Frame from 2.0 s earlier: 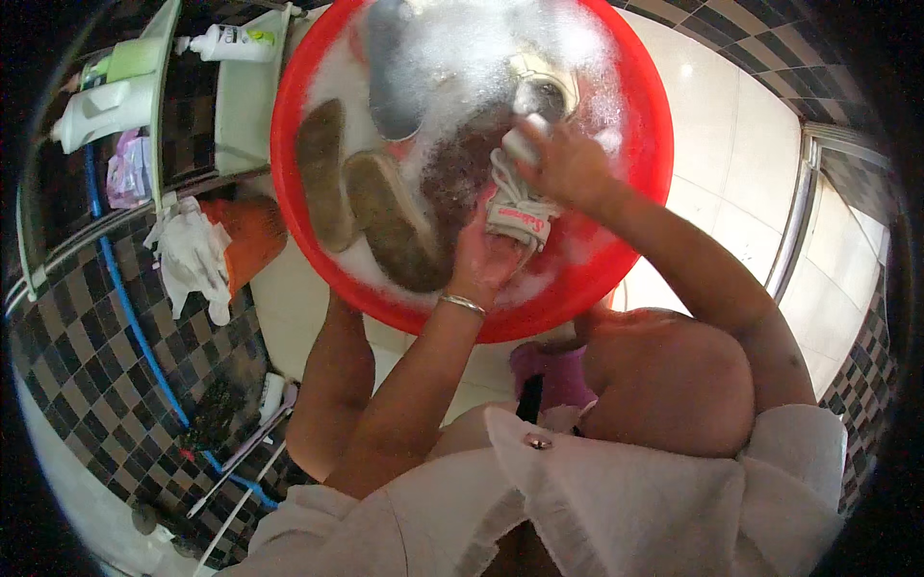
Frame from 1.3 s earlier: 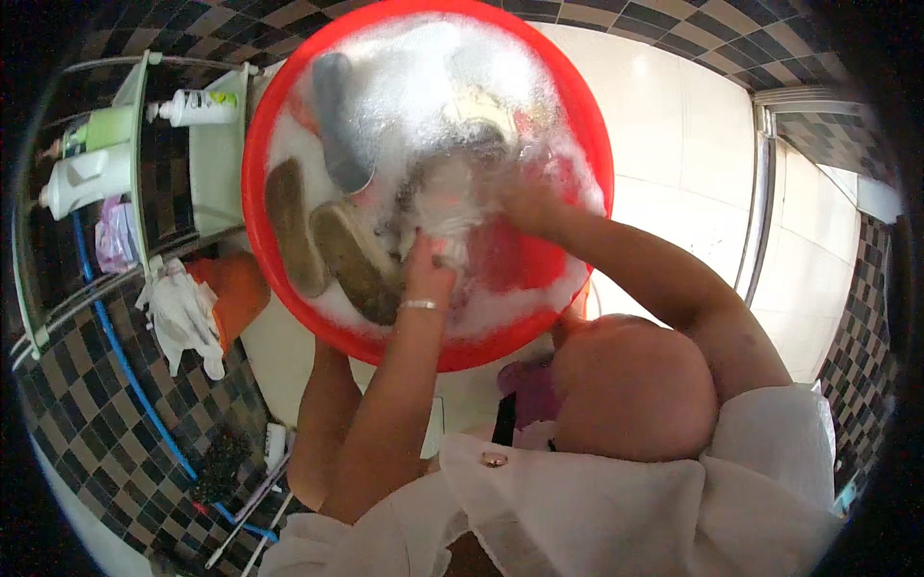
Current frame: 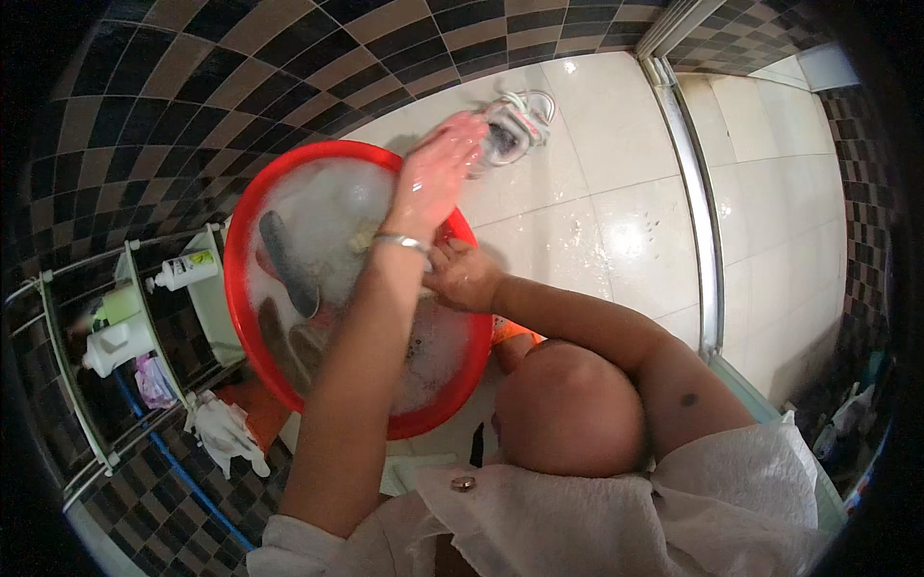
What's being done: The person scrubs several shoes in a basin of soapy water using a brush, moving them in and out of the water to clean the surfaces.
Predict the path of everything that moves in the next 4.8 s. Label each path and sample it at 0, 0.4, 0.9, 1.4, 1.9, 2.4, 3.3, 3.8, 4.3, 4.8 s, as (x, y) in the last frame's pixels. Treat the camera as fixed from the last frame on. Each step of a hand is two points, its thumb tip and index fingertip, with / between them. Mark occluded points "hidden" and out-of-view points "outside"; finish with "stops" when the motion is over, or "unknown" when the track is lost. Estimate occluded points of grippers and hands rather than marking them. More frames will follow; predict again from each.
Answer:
white and pink sneaker: (511, 127) (492, 136) stops
white and pink sneaker: hidden hidden hidden hidden hidden hidden hidden (293, 276) (294, 264) (284, 239)
cream strapped shoe: (364, 238) (364, 238) (373, 245) (383, 253) (347, 327) (383, 330) (372, 350) stops
left hand: (442, 129)/(464, 118) (404, 277)/(385, 247) (400, 250)/(385, 250) (394, 281)/(380, 266) (347, 324)/(336, 310) (423, 317)/(397, 292) (307, 276)/(321, 261) (340, 281)/(335, 278) (333, 255)/(335, 240) (316, 245)/(305, 242)
right hand: (440, 287)/(410, 270) (439, 281)/(398, 262) (442, 279)/(409, 256) (440, 285)/(408, 249) (447, 282)/(415, 240) (443, 283)/(410, 244) (451, 287)/(417, 245) (446, 282)/(419, 243) stops

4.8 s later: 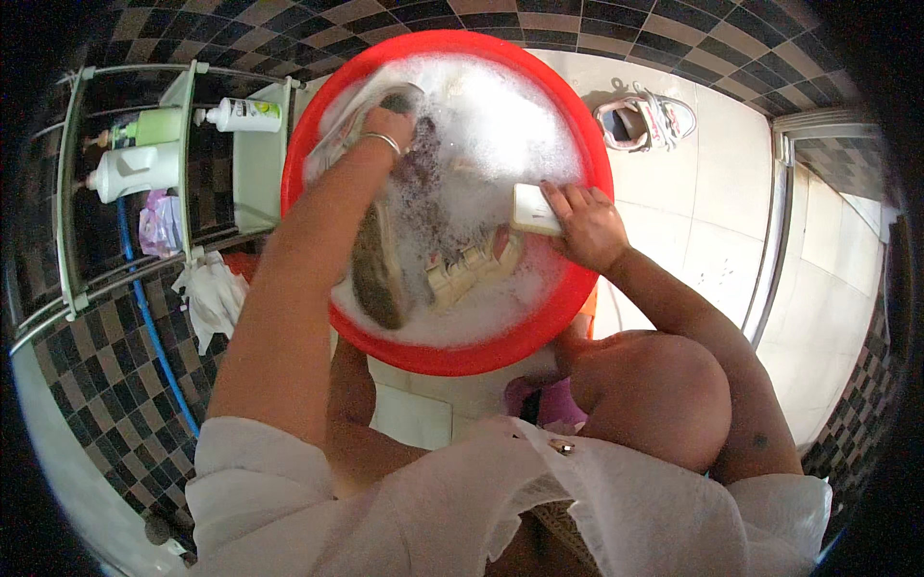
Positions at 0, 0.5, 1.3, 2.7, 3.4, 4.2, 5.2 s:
white and pink sneaker: (375, 118) (442, 168) (464, 165) (448, 222) (458, 231) (452, 230) (467, 231)
white scrub brush: (536, 209) (527, 209) (531, 203) (440, 159) (441, 155) (471, 191) (548, 209)
left hand: (410, 138)/(396, 131) (379, 135)/(393, 135) (414, 205)/(415, 180) (425, 225)/(443, 210) (436, 222)/(447, 208) (428, 230)/(443, 217) (340, 309)/(341, 294)
right hand: (556, 240)/(549, 184) (541, 230)/(541, 183) (546, 228)/(544, 168) (454, 189)/(451, 131) (456, 202)/(444, 146) (485, 219)/(487, 168) (720, 302)/(731, 269)

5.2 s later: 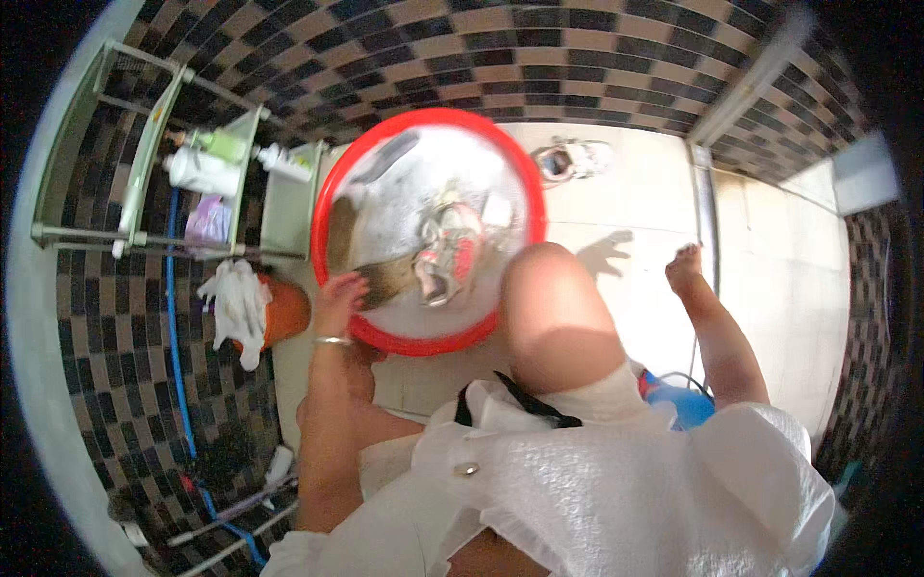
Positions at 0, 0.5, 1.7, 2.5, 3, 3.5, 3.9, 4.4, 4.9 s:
left hand: (355, 282)/(356, 276) (311, 253)/(317, 245) (524, 257)/(530, 252) (718, 81)/(721, 88) (828, 150)/(829, 156) (845, 250)/(844, 251) (863, 276)/(862, 277) unknown
right hand: (657, 280)/(660, 253) (706, 310)/(714, 295) (801, 421)/(805, 403) (833, 413)/(830, 414) (809, 448)/(799, 455) (738, 534)/(727, 541) (752, 542)/(740, 548) outside (711, 561)/(705, 560)

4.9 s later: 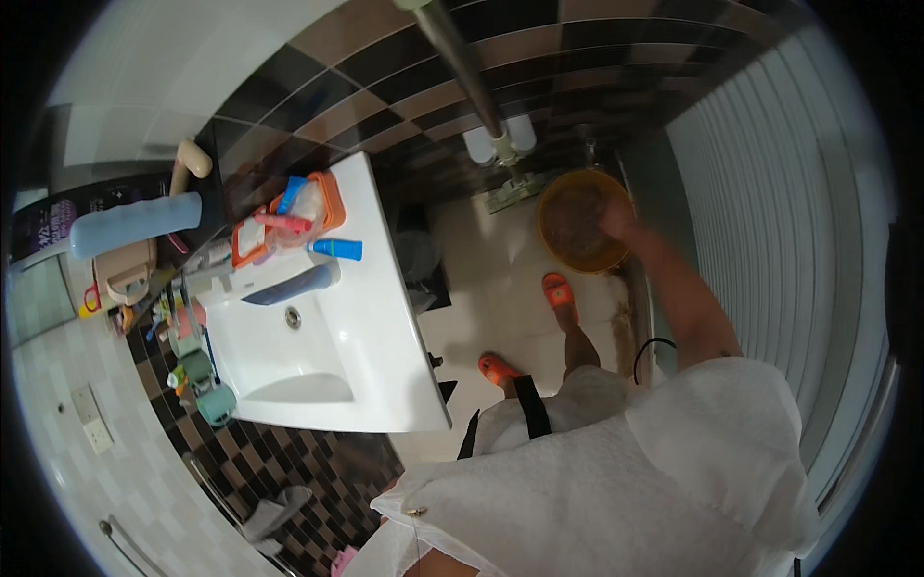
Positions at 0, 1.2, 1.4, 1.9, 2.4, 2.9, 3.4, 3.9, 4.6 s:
left hand: (395, 442)/(396, 438) (525, 373)/(519, 370) (597, 395)/(591, 394) (724, 460)/(726, 459) (782, 402)/(784, 400) (835, 402)/(834, 401) (854, 396)/(853, 397) (828, 377)/(826, 375) (785, 379)/(779, 380)
right hand: (600, 220)/(600, 214) (595, 550)/(599, 546) (602, 563)/(603, 559) (633, 551)/(634, 546) (706, 538)/(705, 534) (710, 533)/(710, 530) (734, 520)/(734, 518) (763, 460)/(758, 458) (750, 396)/(748, 396)

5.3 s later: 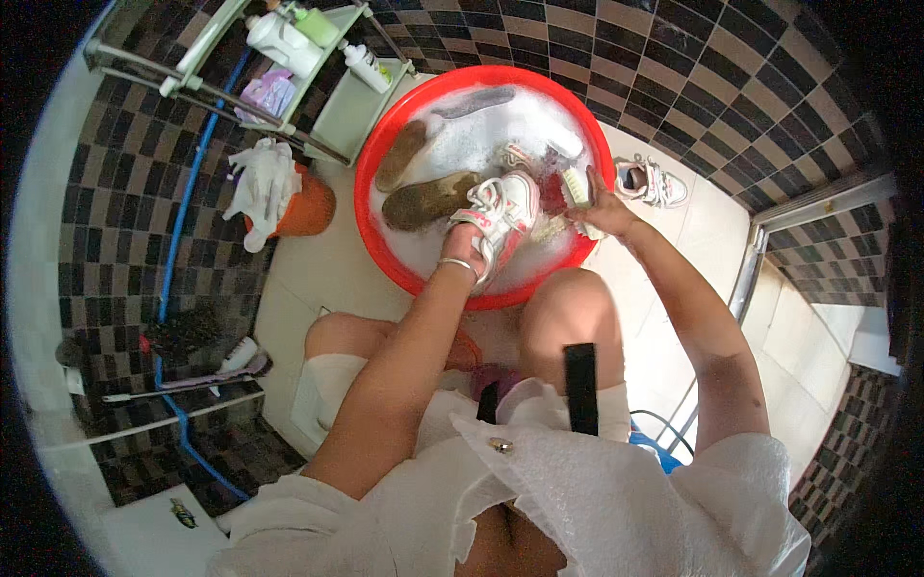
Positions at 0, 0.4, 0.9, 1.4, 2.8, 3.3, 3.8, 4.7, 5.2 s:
white and pink sneaker: (500, 219) (507, 197) (503, 195) (511, 206) (504, 202) (505, 212) (508, 219) (498, 221) (487, 224)
white scrub brush: (579, 193) (548, 182) (485, 227) (522, 164) (513, 208) (521, 182) (520, 162) (526, 224) (527, 224)
left hand: (491, 215)/(503, 200) (489, 201)/(498, 194) (495, 212)/(508, 212) (503, 211)/(511, 205) (496, 218)/(507, 213) (515, 220)/(524, 221) (507, 225)/(514, 225) (502, 238)/(508, 233) (493, 238)/(494, 231)
right hand: (568, 216)/(592, 169) (540, 201)/(566, 175) (507, 204)/(510, 172) (518, 186)/(519, 156) (516, 216)/(510, 183) (521, 196)/(528, 166) (521, 168)/(535, 151) (521, 232)/(525, 205) (522, 225)/(531, 204)

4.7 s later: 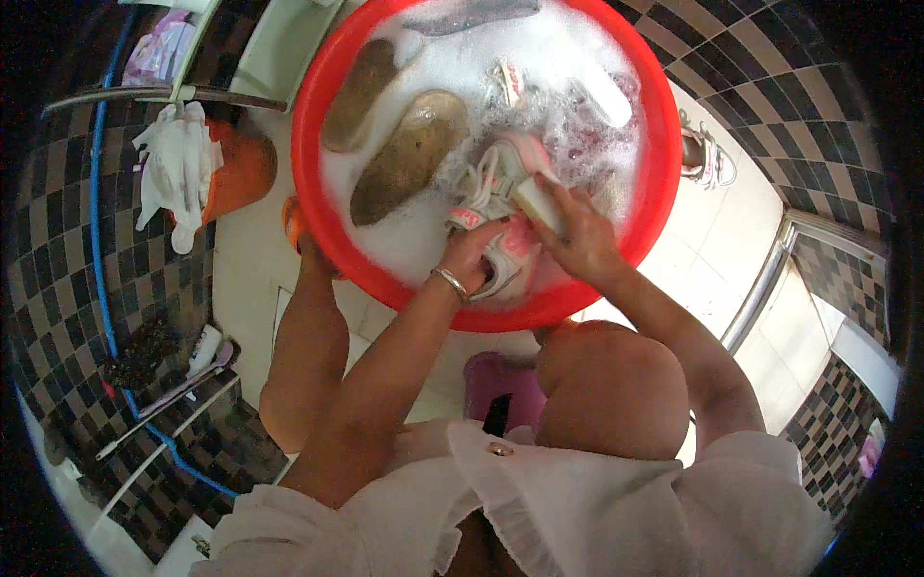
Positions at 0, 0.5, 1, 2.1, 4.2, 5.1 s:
white and pink sneaker: (504, 209) (487, 212) (485, 206) (476, 198) (498, 230) (529, 250)
white scrub brush: (540, 206) (536, 193) (523, 139) (546, 114) (524, 112) (566, 215)
left hand: (506, 224)/(512, 212) (492, 222)/(491, 206) (492, 240)/(489, 206) (463, 216)/(474, 204) (509, 244)/(510, 238) (509, 278)/(528, 266)
right hand: (537, 225)/(542, 182) (532, 200)/(543, 167) (524, 157)/(523, 119) (548, 134)/(555, 100) (532, 145)/(522, 114) (571, 236)/(534, 204)

